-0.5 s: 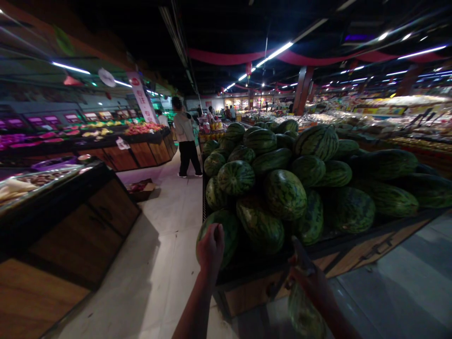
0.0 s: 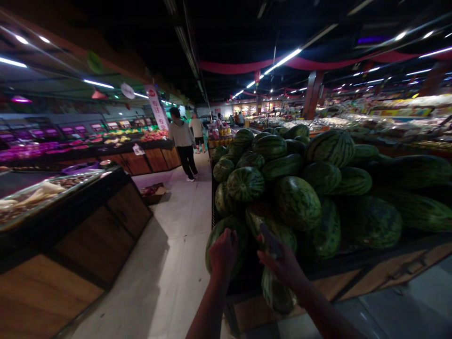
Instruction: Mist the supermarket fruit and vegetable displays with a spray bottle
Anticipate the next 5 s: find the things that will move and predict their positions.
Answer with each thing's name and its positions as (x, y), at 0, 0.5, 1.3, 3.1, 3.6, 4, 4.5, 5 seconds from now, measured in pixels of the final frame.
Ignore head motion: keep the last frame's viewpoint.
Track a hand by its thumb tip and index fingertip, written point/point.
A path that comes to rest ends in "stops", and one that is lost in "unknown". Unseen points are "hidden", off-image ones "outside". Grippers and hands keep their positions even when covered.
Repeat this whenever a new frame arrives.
translucent yellow-green spray bottle: (276, 276) (325, 270) (335, 316) (307, 285) (270, 248) (315, 272) (384, 285) (393, 272)
left hand: (233, 233)/(231, 239) (232, 233)/(231, 239) (233, 233)/(231, 239) (232, 235)/(233, 239) (232, 236)/(233, 241) (231, 235)/(230, 239) (261, 216)/(258, 219) (322, 195)/(319, 201)
right hand: (258, 251)/(257, 239) (314, 239)/(317, 226) (316, 281)/(316, 271) (300, 264)/(300, 255) (259, 224)/(260, 220) (300, 255)/(298, 245) (356, 254)/(352, 250) unknown

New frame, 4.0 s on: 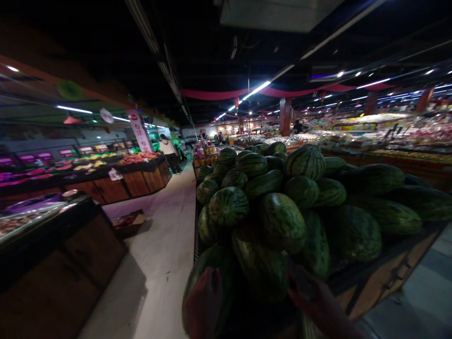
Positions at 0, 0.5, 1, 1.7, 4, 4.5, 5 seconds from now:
translucent yellow-green spray bottle: (309, 309) (381, 312) (385, 292) (389, 272) (415, 299) outside outside
left hand: (214, 274)/(214, 278) (245, 245)/(243, 248) (303, 213)/(302, 219) (303, 213)/(301, 222) (294, 215)/(289, 225) unknown
right hand: (291, 288)/(288, 274) (347, 277)/(342, 271) unknown

